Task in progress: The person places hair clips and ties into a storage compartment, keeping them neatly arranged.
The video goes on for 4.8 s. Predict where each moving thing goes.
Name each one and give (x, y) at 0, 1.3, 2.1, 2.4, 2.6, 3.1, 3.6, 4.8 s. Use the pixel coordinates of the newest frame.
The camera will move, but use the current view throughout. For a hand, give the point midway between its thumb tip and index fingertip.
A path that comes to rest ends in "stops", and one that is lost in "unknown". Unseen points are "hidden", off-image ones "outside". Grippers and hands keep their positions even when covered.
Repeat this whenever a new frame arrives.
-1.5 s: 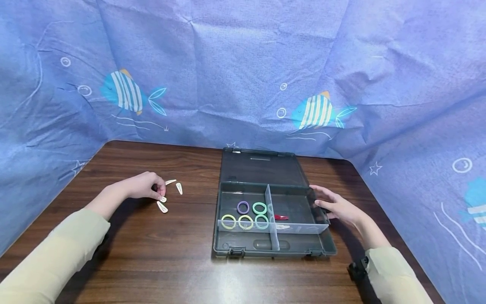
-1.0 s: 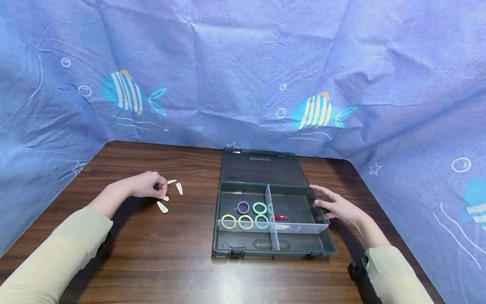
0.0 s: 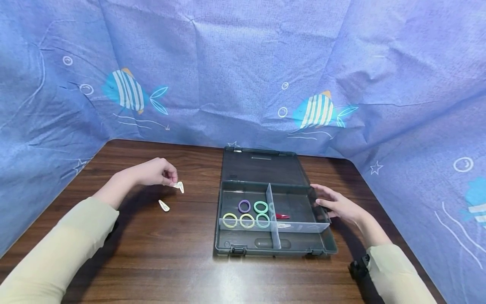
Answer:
white snap hair clip: (176, 186) (204, 164) (234, 162) (246, 165) (256, 167) (278, 177) (288, 191) (280, 207)
left hand: (171, 186) (204, 166) (237, 163) (250, 165) (260, 168) (281, 179) (291, 191) (284, 206)

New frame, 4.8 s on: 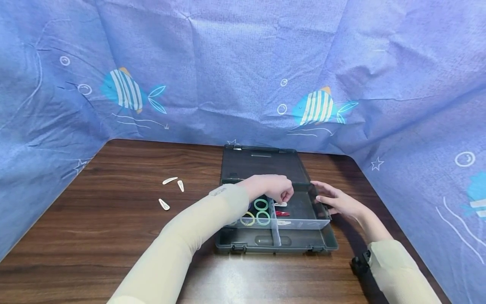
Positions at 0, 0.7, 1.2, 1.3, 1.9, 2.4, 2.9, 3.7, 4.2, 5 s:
left hand: (284, 204) (285, 206) (286, 205) (286, 205) (285, 199) (272, 195) (252, 192) (220, 188) (195, 191) (167, 199)

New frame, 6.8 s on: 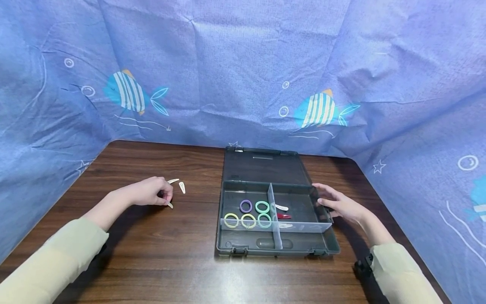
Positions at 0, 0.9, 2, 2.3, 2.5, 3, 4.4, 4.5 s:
white snap hair clip: (169, 204) (180, 193) (211, 171) (222, 167) (230, 166) (251, 167) (303, 189) (304, 192)
left hand: (164, 206) (176, 194) (208, 170) (220, 167) (227, 165) (249, 166) (306, 190) (306, 192)

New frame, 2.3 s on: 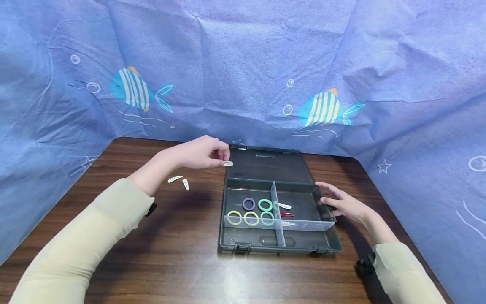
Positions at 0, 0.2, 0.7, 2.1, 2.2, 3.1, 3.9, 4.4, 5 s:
white snap hair clip: (226, 164) (234, 163) (255, 164) (307, 187) (307, 190) (307, 218) (309, 223) stops
left hand: (223, 163) (231, 162) (253, 163) (309, 188) (309, 190) (308, 217) (310, 222) stops

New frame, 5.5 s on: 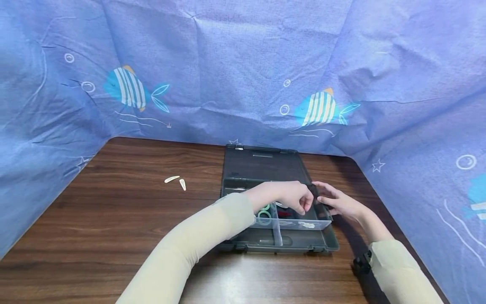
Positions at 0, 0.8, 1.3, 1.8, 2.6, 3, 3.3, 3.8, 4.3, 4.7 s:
left hand: (305, 214) (291, 212) (277, 210) (258, 205) (219, 190) (203, 183) (190, 179) (176, 177) (171, 178) (171, 180)

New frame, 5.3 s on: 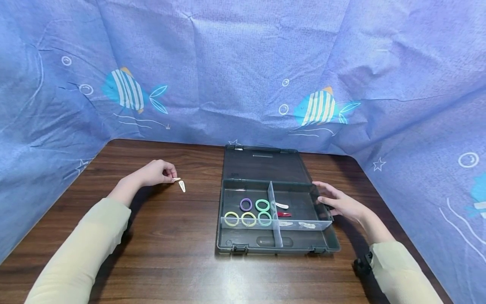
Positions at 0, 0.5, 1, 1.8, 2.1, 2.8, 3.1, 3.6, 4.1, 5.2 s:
white snap hair clip: (176, 179) (179, 177) (185, 176) (205, 171) (216, 169) (244, 168) (256, 175) (281, 175) (299, 185) (312, 206)
left hand: (172, 181) (176, 179) (183, 176) (203, 172) (214, 169) (242, 167) (255, 174) (279, 175) (298, 185) (312, 208)

